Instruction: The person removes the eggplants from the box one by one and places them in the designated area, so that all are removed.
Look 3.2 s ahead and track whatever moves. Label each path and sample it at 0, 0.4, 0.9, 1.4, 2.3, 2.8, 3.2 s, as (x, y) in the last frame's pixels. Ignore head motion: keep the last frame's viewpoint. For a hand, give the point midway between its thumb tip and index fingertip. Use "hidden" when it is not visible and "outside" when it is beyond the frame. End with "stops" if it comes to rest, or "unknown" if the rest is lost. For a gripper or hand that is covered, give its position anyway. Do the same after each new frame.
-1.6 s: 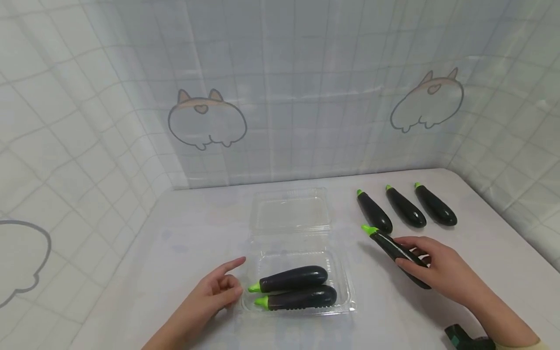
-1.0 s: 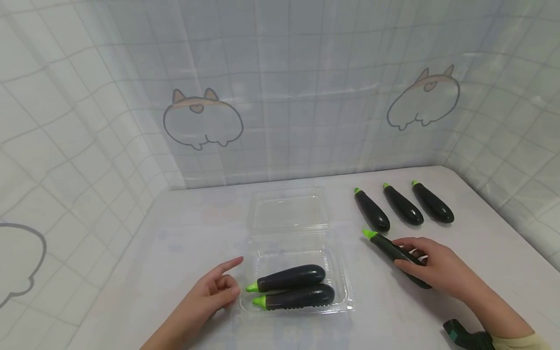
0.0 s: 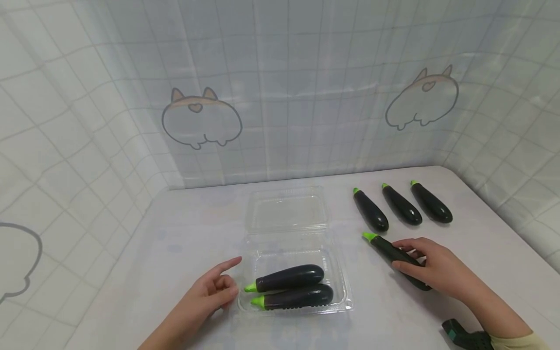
right hand: (387, 256) (386, 256) (387, 254) (387, 253) (360, 233) (319, 232) (300, 239)

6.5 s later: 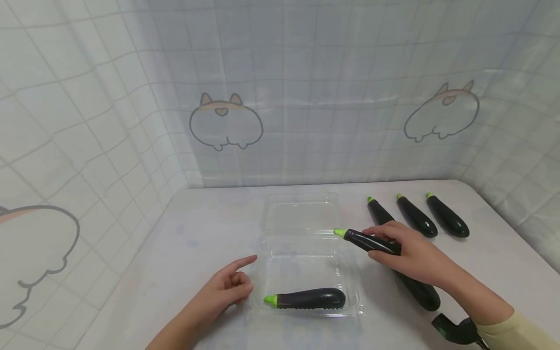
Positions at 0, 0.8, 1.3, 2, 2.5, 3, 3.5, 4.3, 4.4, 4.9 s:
dark eggplant with green stem: (373, 243) (394, 246) (414, 254) (435, 261) (448, 263) (453, 263) stops
right hand: (360, 246) (382, 247) (401, 248) (423, 253) (434, 257) (439, 257) (442, 259) (439, 263) stops

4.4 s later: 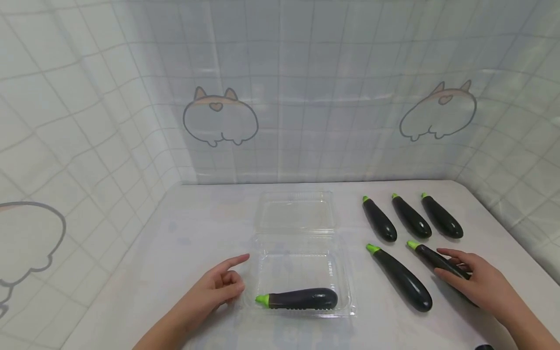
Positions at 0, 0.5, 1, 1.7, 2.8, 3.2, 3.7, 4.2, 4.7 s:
right hand: (432, 264) (431, 267) (430, 266) (430, 266) (370, 236) (347, 239) (323, 245) (298, 259) (284, 282)

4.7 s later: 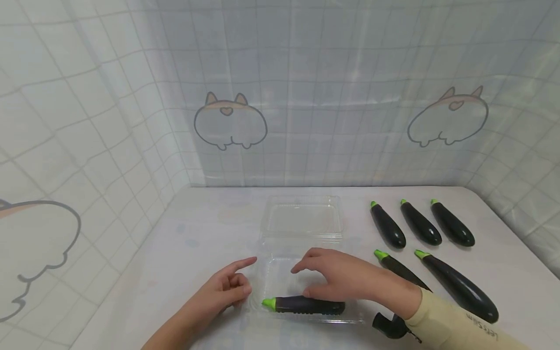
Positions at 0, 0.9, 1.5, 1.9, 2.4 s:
dark eggplant with green stem: (307, 305) (305, 289) (305, 286) (307, 272) (327, 254)
right hand: (292, 286) (294, 296) (289, 293) (294, 274) (315, 256)

